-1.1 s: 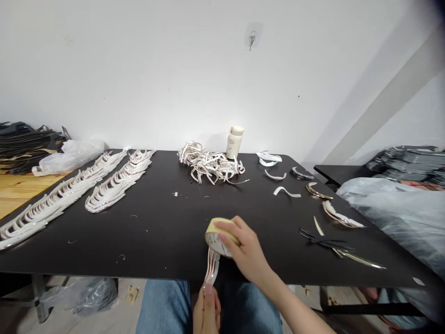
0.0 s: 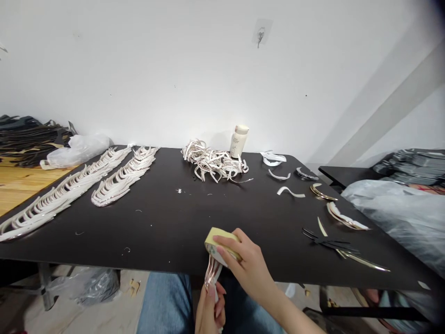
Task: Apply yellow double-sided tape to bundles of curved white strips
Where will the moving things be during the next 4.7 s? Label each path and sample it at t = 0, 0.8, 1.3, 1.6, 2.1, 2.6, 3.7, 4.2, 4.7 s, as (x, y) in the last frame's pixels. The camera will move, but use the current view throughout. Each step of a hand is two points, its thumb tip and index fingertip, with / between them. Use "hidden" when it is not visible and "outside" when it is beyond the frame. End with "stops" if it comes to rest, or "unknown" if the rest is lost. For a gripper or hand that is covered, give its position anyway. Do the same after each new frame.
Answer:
roll of yellow double-sided tape: (222, 245) (211, 263) (220, 252) (217, 252) (224, 241) (228, 231) (250, 213) stops
bundle of curved white strips: (211, 274) (209, 279) (209, 277) (209, 276) (211, 272) (212, 268) hidden (197, 276) (222, 313)
left hand: (209, 281)/(223, 293) (212, 281)/(222, 284) (210, 279)/(223, 288) stops
right hand: (221, 246)/(213, 239) (213, 272)/(203, 262) (221, 256)/(211, 247) (217, 252)/(208, 246) (223, 238)/(214, 232) (225, 230)/(218, 223) (228, 283)/(222, 272) (209, 308)/(215, 322) (228, 320)/(226, 323)

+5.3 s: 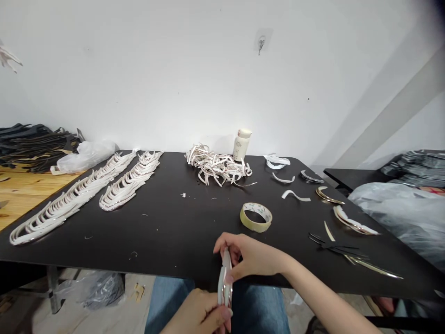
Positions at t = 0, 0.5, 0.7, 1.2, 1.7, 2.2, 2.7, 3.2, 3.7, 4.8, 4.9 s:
roll of yellow double-sided tape: (256, 217) (256, 217) (256, 217) (256, 217) (256, 217) (256, 217) (256, 217) (256, 217) (256, 217) (223, 275) (224, 278)
bundle of curved white strips: (225, 284) (217, 279) (218, 285) (218, 285) (221, 281) (224, 279) (225, 279) (224, 278) (224, 276) (223, 285) (223, 287)
left hand: (232, 306)/outside (227, 303)/(235, 325) (227, 304)/(238, 330) (219, 305)/(228, 315) (228, 300)/(235, 313) (231, 295)/(240, 311) (236, 302)/(240, 328) (233, 298)/(238, 326) (231, 291)/(237, 316) (230, 285)/(231, 302) (229, 285)/(230, 303)
right hand: (227, 282)/(216, 253) (215, 290)/(219, 302) (221, 290)/(219, 310) (226, 289)/(231, 311) (225, 289)/(230, 308) (234, 282)/(235, 305) (229, 288)/(226, 306) (229, 286)/(224, 301) (267, 209)/(271, 206) (234, 280)/(220, 266) (232, 281)/(217, 267)

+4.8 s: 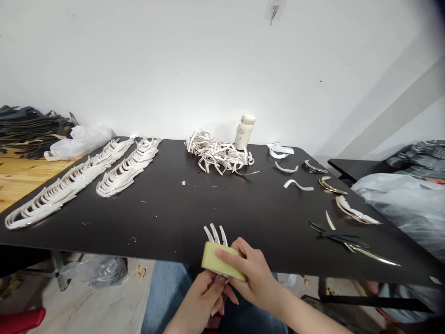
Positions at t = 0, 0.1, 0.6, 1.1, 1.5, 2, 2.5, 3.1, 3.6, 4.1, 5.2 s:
roll of yellow double-sided tape: (222, 262) (223, 264) (221, 253) (222, 241) (219, 241) (217, 236) (217, 226) (213, 223) (209, 224) (213, 227) (224, 250)
bundle of curved white strips: (221, 271) (221, 273) (222, 269) (222, 267) (222, 266) (221, 266) (220, 264) (220, 262) (218, 262) (220, 263) (221, 268)
left hand: (228, 271)/(229, 287) (228, 271)/(228, 287) (227, 270)/(233, 281) (227, 268)/(235, 275) (224, 265)/(235, 275) (223, 264)/(235, 275) (223, 265)/(235, 275) (221, 264)/(234, 278) (223, 265)/(234, 277) (221, 266)/(233, 278) (225, 271)/(232, 281)
right hand: (233, 267)/(220, 253) (231, 267)/(216, 254) (233, 253)/(215, 241) (231, 240)/(211, 230) (227, 239)/(209, 233) (223, 235)/(206, 228) (222, 225)/(207, 218) (218, 219)/(204, 211) (217, 221)/(201, 215) (217, 230)/(203, 222) (232, 255)/(214, 245)

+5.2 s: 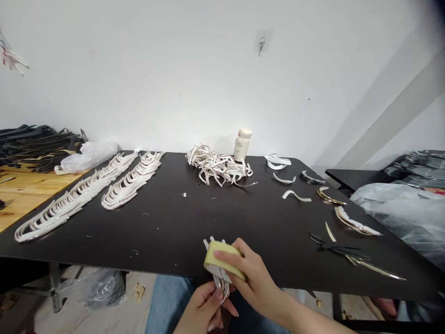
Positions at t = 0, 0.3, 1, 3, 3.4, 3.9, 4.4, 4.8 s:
roll of yellow double-sided tape: (224, 262) (224, 274) (228, 271) (231, 211) (227, 219) (229, 219) (233, 216) (233, 216)
bundle of curved white strips: (220, 280) (219, 283) (219, 285) (157, 255) (112, 213) (108, 208) stops
left hand: (225, 283)/(233, 295) (225, 286)/(230, 301) (227, 292)/(232, 299) (157, 276)/(161, 280) (110, 221)/(113, 211) (173, 191)/(172, 189) (225, 173)/(225, 168) (225, 162)/(222, 160)
right hand: (231, 267)/(213, 256) (231, 283)/(214, 267) (238, 278)/(221, 262) (233, 199)/(228, 200) (227, 207)/(222, 206) (232, 207)/(226, 209) (236, 205)/(232, 207) (237, 205)/(232, 207)

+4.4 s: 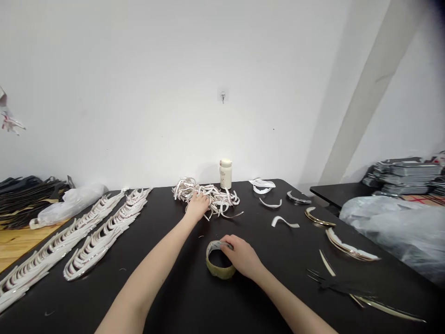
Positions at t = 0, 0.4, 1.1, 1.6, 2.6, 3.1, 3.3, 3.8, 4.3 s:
bundle of curved white strips: hidden (206, 193) (186, 256) (181, 298) (177, 300) (171, 284) (197, 327) (195, 308) (195, 302)
left hand: (211, 207)/(211, 201) (209, 196)/(206, 193) (185, 259)/(179, 268) (171, 316)/(173, 314) (177, 323)/(173, 303) (166, 295)/(159, 304) outside outside/(170, 327) outside
right hand: (223, 244)/(219, 247) (223, 244)/(219, 247) (202, 211)/(204, 209) (213, 205)/(213, 212) (219, 313)/(211, 325) (226, 305)/(218, 301) outside (225, 312)/(222, 328) (217, 309)/(213, 316)

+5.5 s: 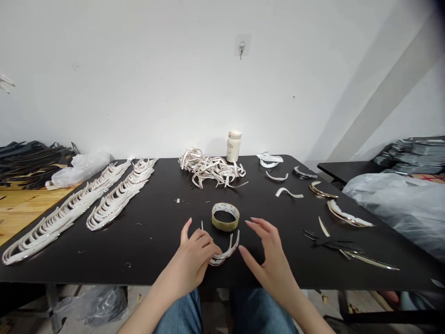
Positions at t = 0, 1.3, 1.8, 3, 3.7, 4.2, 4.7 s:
roll of yellow double-sided tape: (225, 216) (225, 216) (225, 216) (225, 216) (222, 217) (206, 272) (208, 279)
bundle of curved white strips: (225, 254) (208, 284) (204, 280) (206, 279) (210, 278) (209, 286) (207, 284)
left hand: (207, 251)/(220, 260) (207, 299)/(211, 319) (205, 297)/(214, 310) (210, 300)/(221, 317) (210, 289)/(222, 313) (212, 293)/(220, 305) (208, 292)/(211, 312)
right hand: (245, 245)/(245, 224) (232, 221)/(233, 211) (213, 286)/(202, 278) (218, 292)/(203, 279) (229, 210)/(231, 216) (219, 273)/(199, 267) (203, 292)/(200, 280)

